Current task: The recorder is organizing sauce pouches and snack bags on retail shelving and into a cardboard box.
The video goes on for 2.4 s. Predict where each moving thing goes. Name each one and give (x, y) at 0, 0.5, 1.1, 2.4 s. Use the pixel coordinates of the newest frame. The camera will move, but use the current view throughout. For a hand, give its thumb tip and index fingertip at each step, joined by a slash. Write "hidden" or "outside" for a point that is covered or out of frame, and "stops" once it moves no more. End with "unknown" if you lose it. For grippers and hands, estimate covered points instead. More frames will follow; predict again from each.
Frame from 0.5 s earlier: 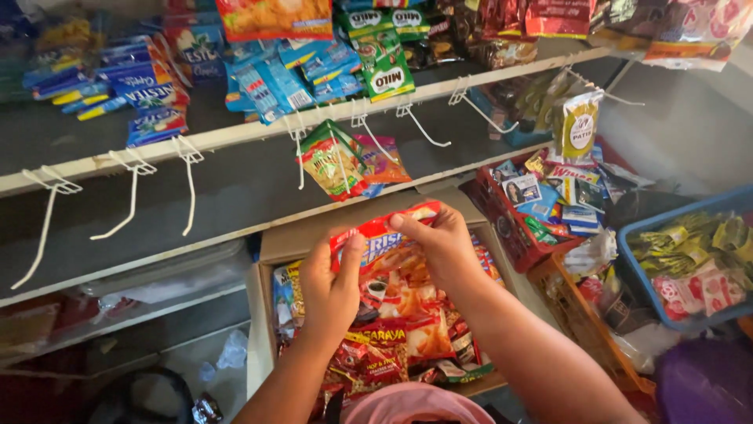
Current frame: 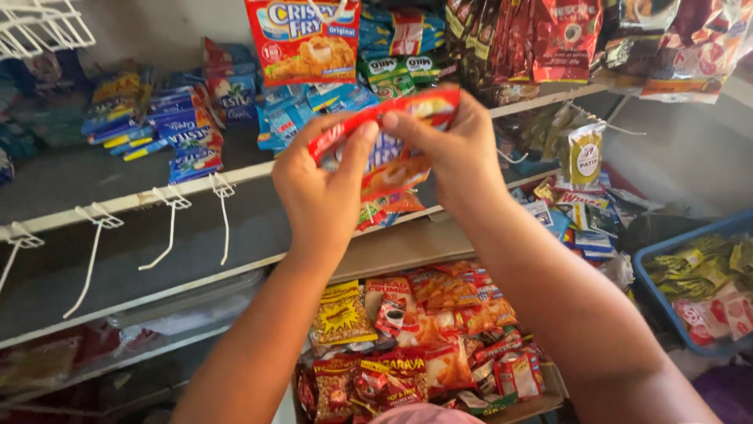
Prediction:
red Crispy Fry breading mix pouch: (388, 147) (353, 70) (348, 64) (312, 57)
left hand: (366, 128)/(356, 123) (329, 22)/(324, 15) (322, 17)/(325, 16) (282, 14)/(279, 20)
right hand: (393, 117)/(410, 107) (355, 16)/(373, 5) (352, 17)/(367, 4) (306, 17)/(323, 17)

